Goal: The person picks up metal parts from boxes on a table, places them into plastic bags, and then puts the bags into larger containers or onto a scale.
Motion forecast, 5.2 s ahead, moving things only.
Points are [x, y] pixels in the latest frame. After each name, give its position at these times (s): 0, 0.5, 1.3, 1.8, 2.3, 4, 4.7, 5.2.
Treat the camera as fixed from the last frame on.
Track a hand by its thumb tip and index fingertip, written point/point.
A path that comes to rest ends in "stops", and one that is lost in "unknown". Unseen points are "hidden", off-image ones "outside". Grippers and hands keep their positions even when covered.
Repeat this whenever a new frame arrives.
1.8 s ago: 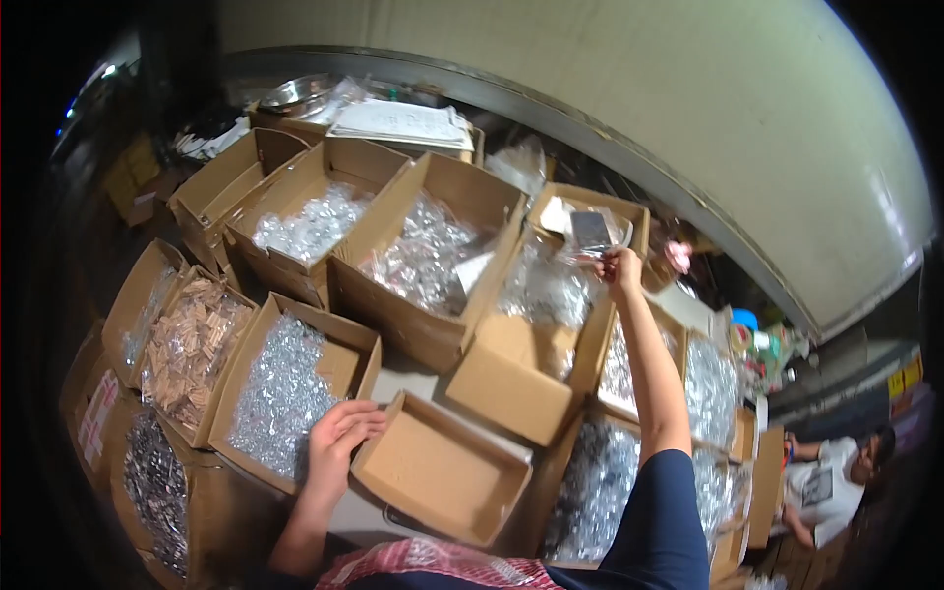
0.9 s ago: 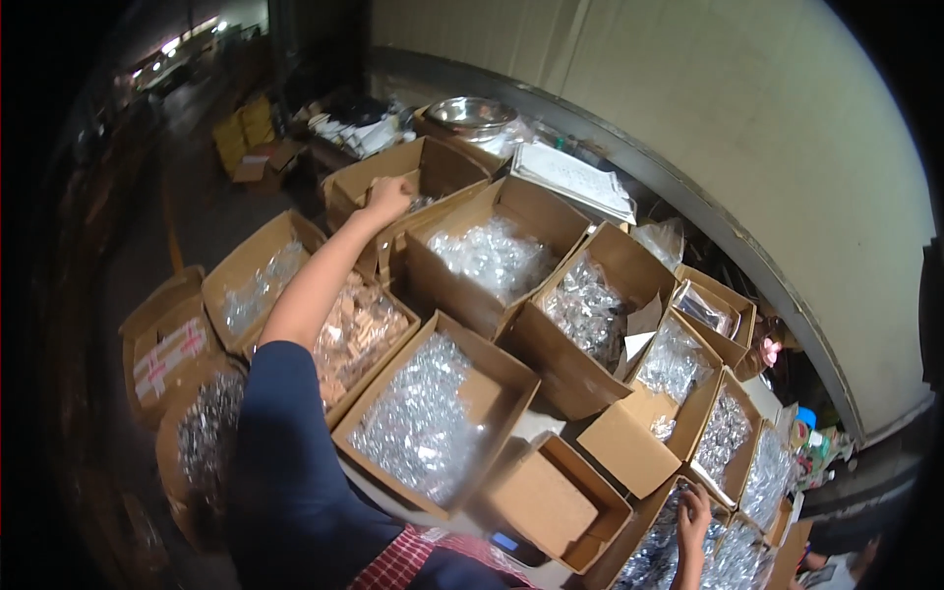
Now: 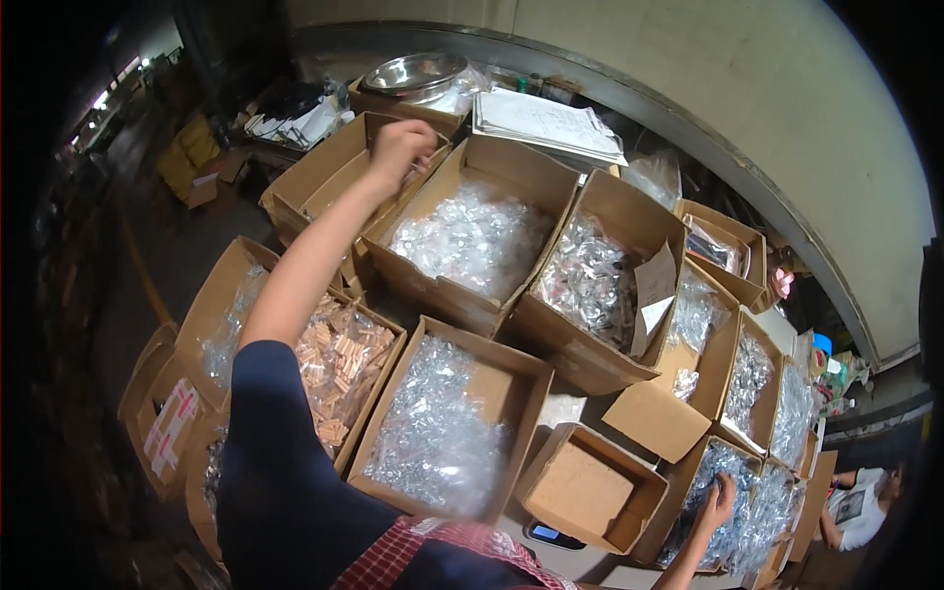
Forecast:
small bags of metal fittings: [420, 162] [534, 206] [630, 242] [626, 517] [665, 527] stops
bunch of small bags of screws: hidden hidden hidden hidden hidden [744, 468] [717, 510] [702, 522]
left hand: [426, 152]/[434, 149] [515, 199]/[515, 201] [615, 231]/[604, 232] [615, 478]/[612, 469] [671, 374]/[671, 361] [768, 452]/[752, 458] [730, 512]/[733, 493] [711, 518]/[712, 510]
right hand: [717, 488]/[720, 478] [712, 492]/[715, 477] [707, 494]/[712, 478] [706, 487]/[713, 472] [760, 443]/[762, 424] [795, 458]/[787, 454] [800, 489]/[794, 491] [731, 504]/[742, 490]

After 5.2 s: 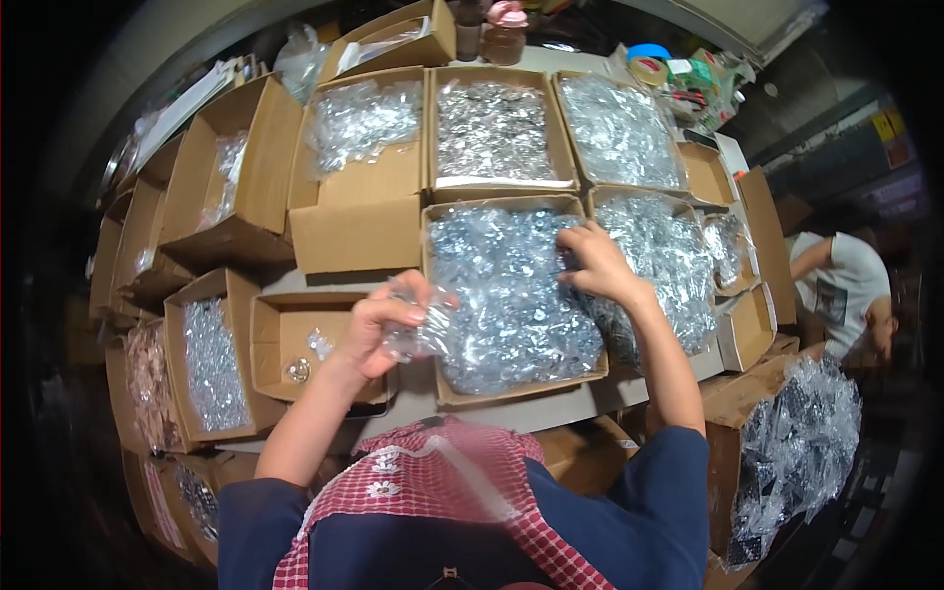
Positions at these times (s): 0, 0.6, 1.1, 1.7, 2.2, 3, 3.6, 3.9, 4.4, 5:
bunch of small bags of screws: [420, 324] [338, 365] [299, 358] [299, 358] [299, 358] [299, 358] [299, 358] hidden hidden hidden
bag of wooden dowels bunched with screw packets: hidden hidden hidden hidden [135, 313] [147, 371] [138, 400] [346, 306] [372, 316] [372, 316]
left hand: [417, 314]/[423, 303] [338, 368]/[338, 323] [256, 333]/[255, 329] [147, 324]/[141, 325] [123, 322]/[127, 320] [143, 377]/[144, 373] [113, 383]/[117, 384] [310, 309]/[316, 307] [178, 489]/[177, 482] [161, 473]/[151, 466]
right hand: [565, 275]/[567, 249] [530, 242]/[534, 231] [452, 314]/[450, 304] [497, 303]/[497, 288] [533, 297]/[534, 282] [472, 313]/[497, 299] [480, 297]/[484, 284] [474, 299]/[474, 281] [515, 308]/[516, 286] [557, 510]/[562, 499]

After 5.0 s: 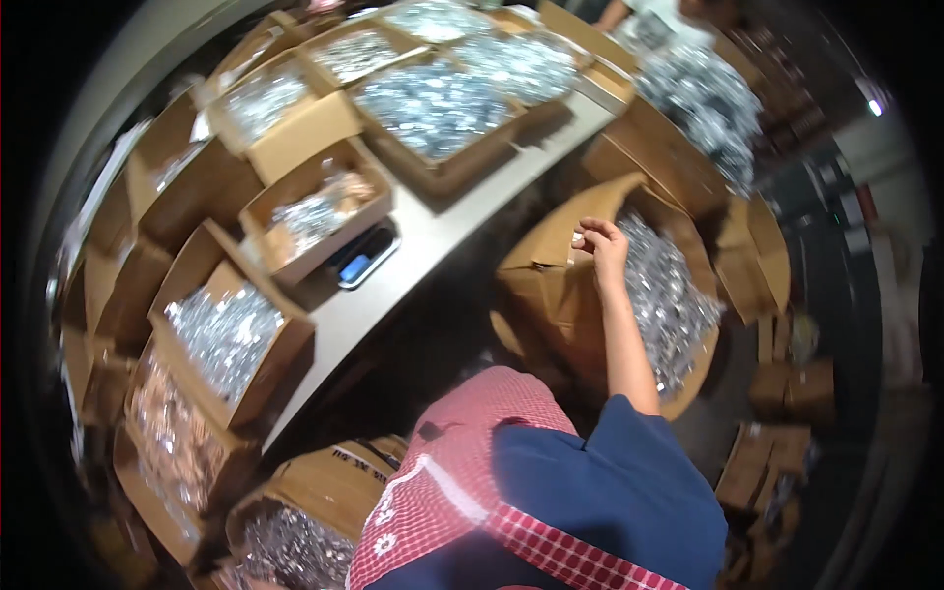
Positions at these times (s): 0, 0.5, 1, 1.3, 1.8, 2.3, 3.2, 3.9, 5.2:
small shallow cardboard box: [317, 211] [317, 211] [317, 211] [317, 211] [317, 211] [317, 211] [324, 211] [549, 15] [608, 3]
large zip bag of metal hinges: hidden [227, 363] [320, 224] [264, 182] [305, 228] [305, 228] [302, 230] hidden hidden
large zip bag of metal bolts: hidden hidden [675, 250] [556, 176] [349, 200] [349, 200] [344, 202] [557, 26] hidden
left hand: [232, 565]/[219, 564] [212, 383]/[233, 363] [300, 214]/[328, 199] [270, 174]/[287, 166] [235, 243]/[224, 232] [225, 248]/[223, 238] [259, 247]/[242, 221] [271, 125]/[255, 133] [235, 192]/[228, 195]
right hand: [590, 232]/[586, 222] [611, 246]/[619, 254] [702, 235]/[703, 240] [602, 149]/[599, 149] [406, 110]/[402, 106] [455, 138]/[453, 131] [369, 170]/[383, 175] [607, 32]/[594, 36] [614, 18]/[637, 21]

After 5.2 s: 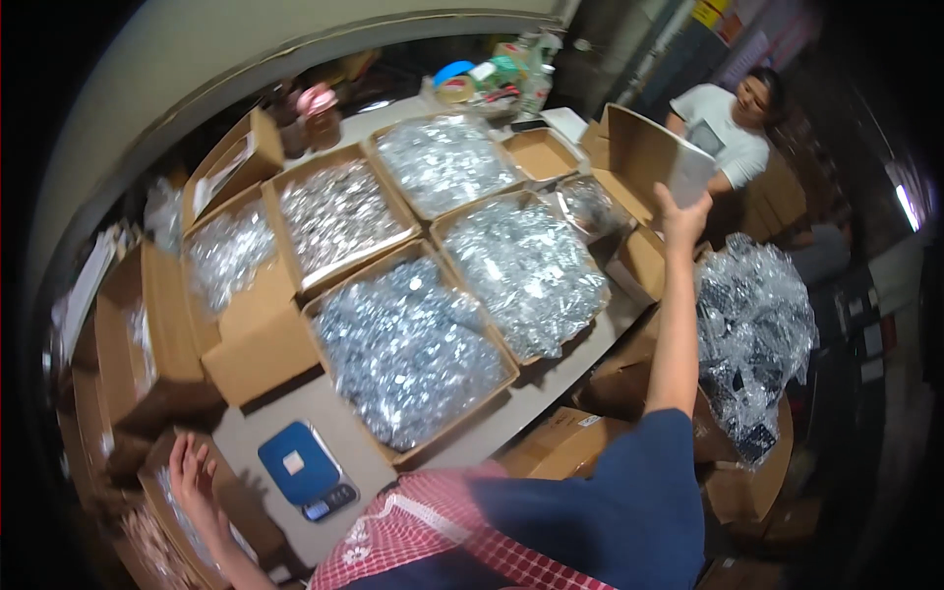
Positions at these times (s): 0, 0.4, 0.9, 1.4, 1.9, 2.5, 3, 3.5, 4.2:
small shallow cardboard box: [656, 159] [277, 429] [283, 449] [291, 458] stops
small bags of metal fittings: hidden hidden hidden hidden hidden [101, 421] [89, 427] [63, 401] [103, 341]
left hand: [185, 456]/[180, 437] [222, 509]/[218, 469] [263, 492]/[239, 472] [98, 448]/[96, 443] [111, 427]/[113, 424] [102, 429]/[99, 417] [84, 430]/[83, 425] [50, 398]/[50, 387] [91, 335]/[95, 332]
right hand: [660, 188]/[690, 188] [380, 361]/[373, 363] [336, 405]/[337, 392] [452, 355]/[454, 339] [472, 373]/[477, 353] [459, 368]/[464, 348] [456, 372]/[463, 354] [445, 374]/[450, 356] [436, 386]/[440, 367]

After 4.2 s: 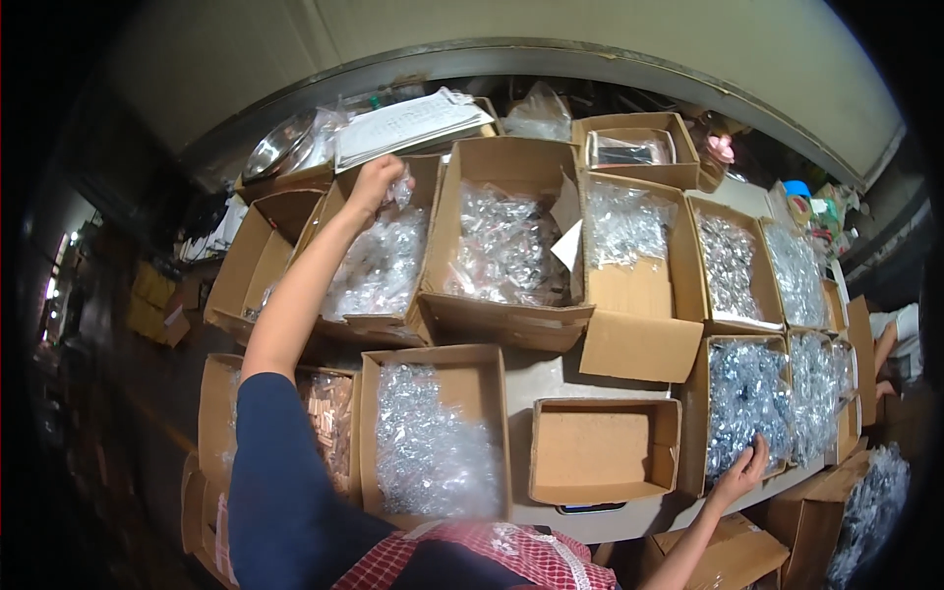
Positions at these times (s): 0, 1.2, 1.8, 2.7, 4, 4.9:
small bags of metal fittings: [400, 187] [614, 454] stops
bunch of small bags of screws: hidden hidden hidden [711, 315] [743, 375] [723, 414]
left hand: [402, 170]/[409, 171] [655, 406]/[654, 399] [607, 237]/[599, 238] [729, 279]/[735, 298] [767, 345]/[768, 353] [753, 387]/[755, 378]
right hand: [752, 450]/[758, 437] [746, 450]/[749, 438] [809, 373]/[806, 362] [766, 287]/[757, 282] [813, 338]/[801, 334] [779, 364]/[781, 351]

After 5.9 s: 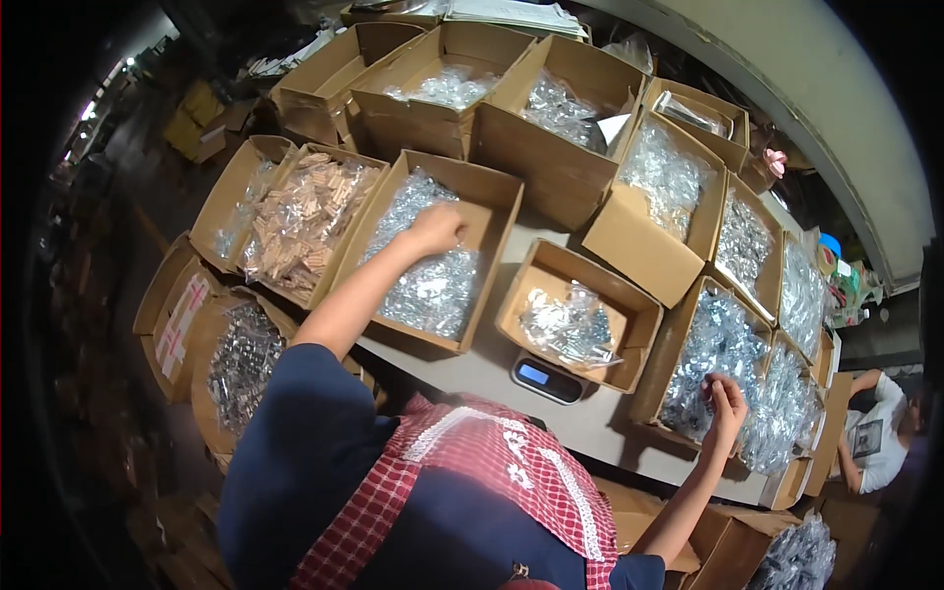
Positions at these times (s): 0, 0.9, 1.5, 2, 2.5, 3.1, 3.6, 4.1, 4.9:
bag of wooden dowels bunched with screw packets: hidden [342, 179] [258, 180] [252, 246] [229, 200] [594, 304] [561, 325] stops
left hand: [454, 231]/[458, 229] [354, 162]/[351, 153] [261, 167]/[263, 171] [260, 231]/[265, 222] [219, 176]/[225, 180] [603, 271]/[603, 276] [566, 299]/[581, 297] [503, 459]/[510, 467] [521, 508]/[529, 512]
right hand: [718, 384]/[712, 379] [741, 397]/[743, 391] [748, 396]/[753, 389] [750, 400]/[753, 393] [741, 394]/[745, 387] [634, 541]/[641, 532] outside outside outside

